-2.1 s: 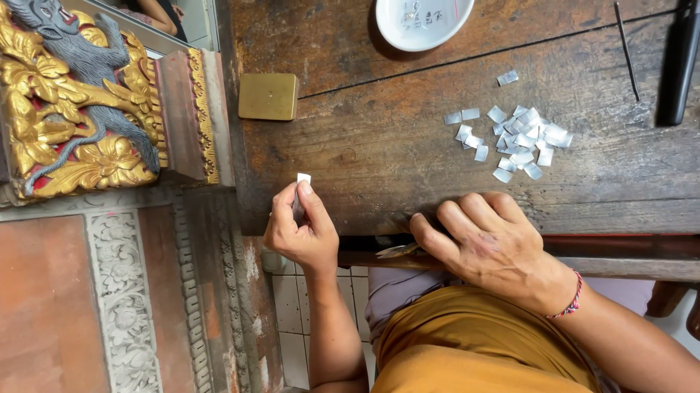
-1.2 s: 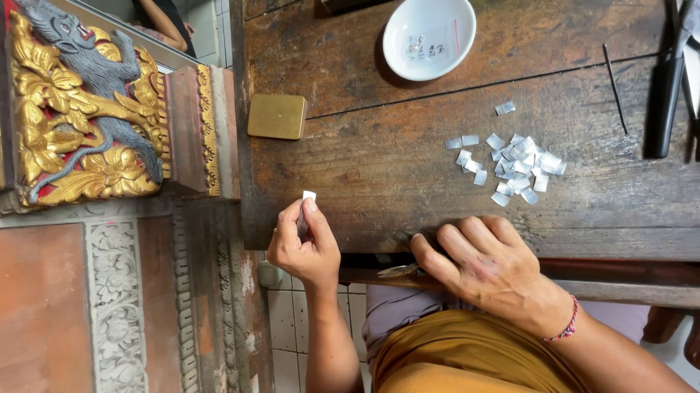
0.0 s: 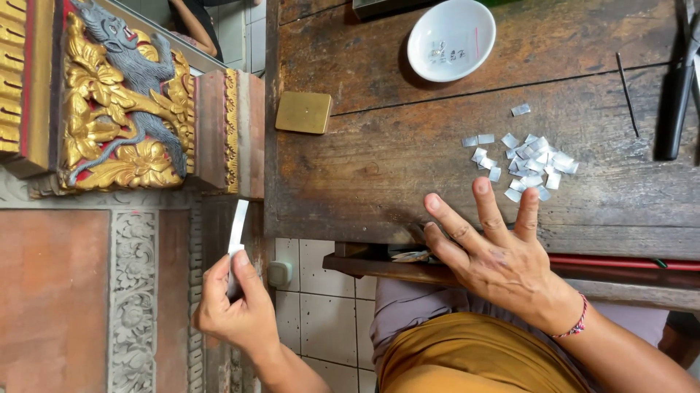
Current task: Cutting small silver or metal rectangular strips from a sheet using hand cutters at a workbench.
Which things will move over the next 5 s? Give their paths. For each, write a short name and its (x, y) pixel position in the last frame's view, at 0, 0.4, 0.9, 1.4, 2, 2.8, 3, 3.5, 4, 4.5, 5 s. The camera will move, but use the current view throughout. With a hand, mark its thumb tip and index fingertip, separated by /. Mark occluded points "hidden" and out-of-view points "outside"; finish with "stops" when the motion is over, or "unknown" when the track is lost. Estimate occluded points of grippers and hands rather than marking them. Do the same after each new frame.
silver metal strip: (234, 273) (250, 256) (255, 253) (316, 214) hidden hidden hidden hidden hidden hidden hidden
long silver metal strip: (237, 229) (249, 220) (247, 225) (309, 212) (407, 192) (403, 191) stops
left hand: (238, 254)/(234, 256) (255, 242)/(249, 241) (261, 240)/(257, 240) (331, 230)/(335, 207) (446, 227)/(438, 233) (445, 244)/(429, 244) (447, 239)/(427, 244) (420, 242)/(432, 238) (424, 244)/(429, 242) stops
right hand: (436, 232)/(431, 214) (434, 229)/(426, 214) (438, 233)/(418, 211) (431, 224)/(414, 213) (443, 240)/(415, 226) (439, 234)/(408, 225) (438, 237)/(408, 223) (431, 233)/(417, 220) stops

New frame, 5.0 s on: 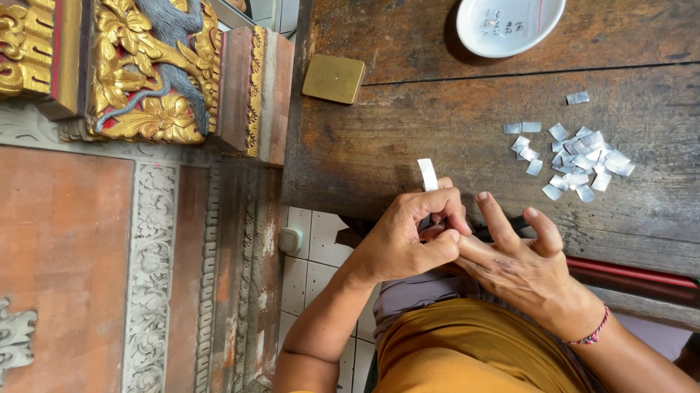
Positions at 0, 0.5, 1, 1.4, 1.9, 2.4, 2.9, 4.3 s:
black-handled hand cutters: (481, 233) (481, 233) (481, 233) (456, 273) (459, 269) (543, 265) (579, 262) (510, 299)
silver metal strip: hidden hidden hidden (340, 202) (225, 248) (458, 291) (505, 265) (468, 270)
long silver metal strip: (429, 179) (427, 179) (412, 183) (332, 204) (236, 230) (400, 259) (400, 259) hidden
left hand: (451, 241)/(459, 238) (447, 238)/(457, 239) (462, 232)/(466, 222) (360, 203)/(343, 146) (232, 259)/(220, 208) (448, 312)/(434, 219) (489, 285)/(494, 279) (458, 286)/(466, 278)
right hand: (467, 229)/(440, 215) (473, 227)/(442, 215) (456, 229)/(438, 214) (457, 247)/(452, 229) (457, 249)/(454, 228) (509, 275)/(496, 252) (529, 273)/(534, 241) (489, 314)/(468, 285)

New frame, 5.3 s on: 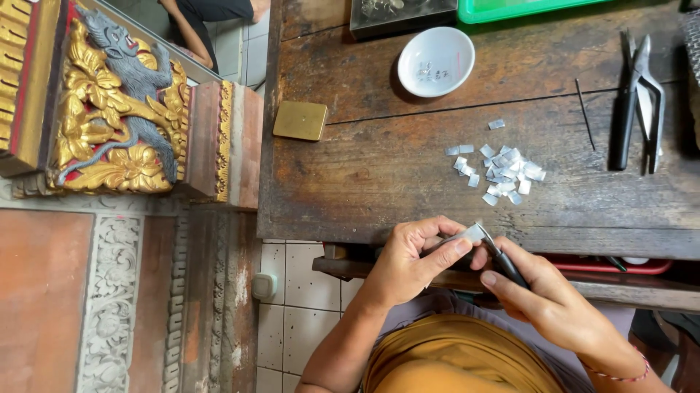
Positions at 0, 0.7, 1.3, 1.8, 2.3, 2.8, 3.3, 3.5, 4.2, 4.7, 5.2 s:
black-handled hand cutters: (502, 260) (496, 270) (493, 271) (498, 275) (499, 257) (496, 269) (494, 270) (497, 270) (500, 274) (514, 258) (503, 264)
left hand: (462, 248)/(471, 244) (461, 248)/(463, 246) (461, 250)/(459, 252) (459, 257)/(460, 255) (462, 243)/(467, 242) (455, 245)/(458, 245) (457, 249)/(459, 253) (459, 251)/(460, 255) (462, 260)/(461, 262) (459, 250)/(466, 244) (456, 241)/(461, 233)
right hand: (488, 278)/(477, 271) (482, 287)/(465, 265) (482, 290)/(475, 257) (485, 296)/(477, 267) (486, 276)/(474, 269) (482, 287)/(469, 264) (482, 291)/(474, 257) (483, 290)/(474, 262) (489, 295)/(477, 263) (499, 275)/(484, 268) (490, 284)/(470, 258)

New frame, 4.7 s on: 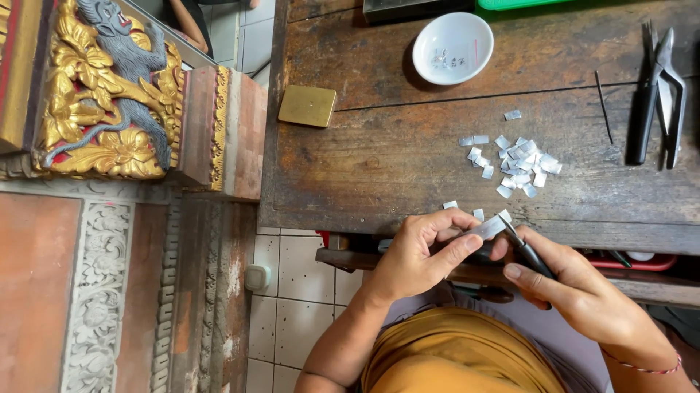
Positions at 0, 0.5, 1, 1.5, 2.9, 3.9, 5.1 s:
black-handled hand cutters: (526, 252) (514, 258) (514, 261) (519, 265) (508, 262) (509, 247) (416, 193)
silver metal strip: (487, 228) (478, 218) (485, 228) (490, 234) (477, 226) (470, 220) (318, 227)
left hand: (475, 243)/(482, 237) (471, 234)/(476, 225) (477, 243)/(483, 234) (480, 248)/(484, 244) (475, 237)/(471, 239) (473, 232)/(476, 231) (316, 236)/(325, 233)
right hand: (510, 269)/(495, 262) (501, 278)/(480, 251) (499, 279)/(480, 261) (505, 285)/(488, 254) (495, 280)/(486, 260) (495, 265)/(485, 257) (403, 215)/(395, 206)

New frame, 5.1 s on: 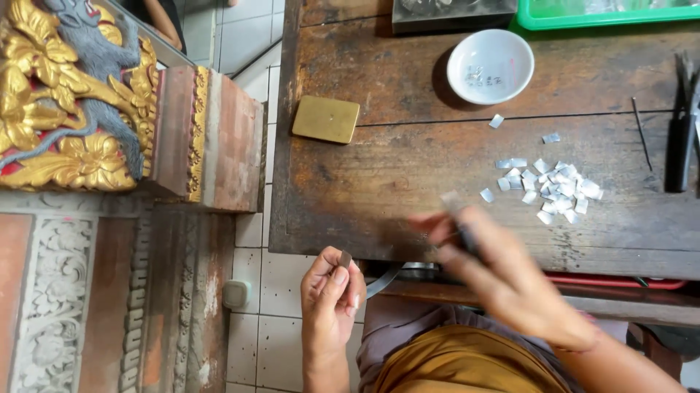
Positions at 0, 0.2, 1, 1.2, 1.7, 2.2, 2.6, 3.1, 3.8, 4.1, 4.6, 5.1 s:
black-handled hand cutters: (465, 233) (512, 210) (549, 298) (549, 306) (562, 311) (560, 313) (549, 309) (554, 287) (550, 300) (549, 304) (547, 304) (566, 298)
silver metal strip: (343, 263) (339, 285) (529, 261) (539, 266) (552, 280) (554, 281) (550, 284) (536, 262) (539, 270) (536, 277) (535, 281) (554, 273)
left hand: (342, 274)/(352, 270) (344, 299)/(352, 292) (528, 279)/(524, 278) (540, 284)/(539, 279) (550, 296)/(552, 289) (553, 297)/(556, 296) (546, 301)/(549, 299) (538, 274)/(540, 273) (537, 286)/(540, 283) (536, 291)/(538, 288) (534, 293)/(535, 295) (543, 291)/(546, 287)
right hand: (449, 255)/(441, 246) (486, 233)/(482, 230) (534, 317)/(518, 295) (536, 327)/(518, 290) (549, 329)/(527, 300) (549, 333)/(524, 308) (543, 332)/(526, 291) (539, 302)/(527, 299) (535, 316)/(522, 307) (536, 323)/(519, 302) (535, 324)/(516, 295) (550, 314)/(531, 306)

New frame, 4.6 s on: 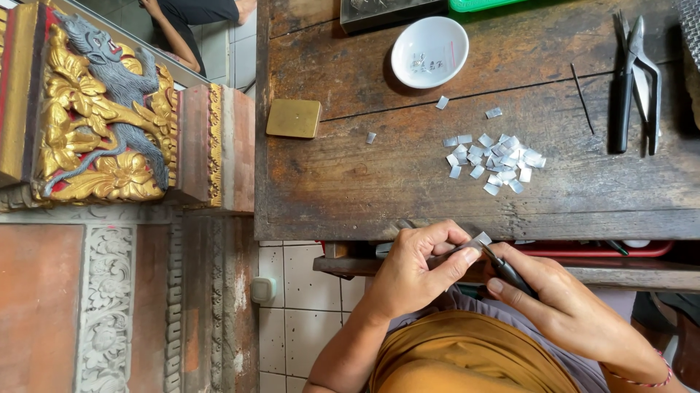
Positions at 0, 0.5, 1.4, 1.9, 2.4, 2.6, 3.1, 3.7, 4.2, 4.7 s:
black-handled hand cutters: (506, 271) (523, 263) (516, 265) (516, 268) (516, 270) (520, 270) (530, 257) (529, 256) (514, 266) (513, 267)
silver metal strip: (472, 245) (489, 236) (488, 232) (486, 236) (487, 242) (487, 243) (487, 241) (483, 228) (482, 230) (481, 238)
left hand: (471, 255)/(474, 257) (478, 252)/(482, 249) (487, 246)/(487, 240) (484, 248)/(483, 246) (485, 255)/(489, 254) (484, 253)/(488, 253) (470, 235)/(493, 243) (479, 239)/(482, 235) (479, 244)/(481, 240) (483, 252)/(483, 247)
right hand: (493, 289)/(478, 265) (507, 279)/(490, 273) (503, 283)/(484, 268) (501, 283)/(483, 274) (505, 288)/(489, 259) (504, 286)/(483, 268) (513, 271)/(495, 266) (513, 274)/(495, 262) (501, 286)/(479, 258) (501, 284)/(484, 268)

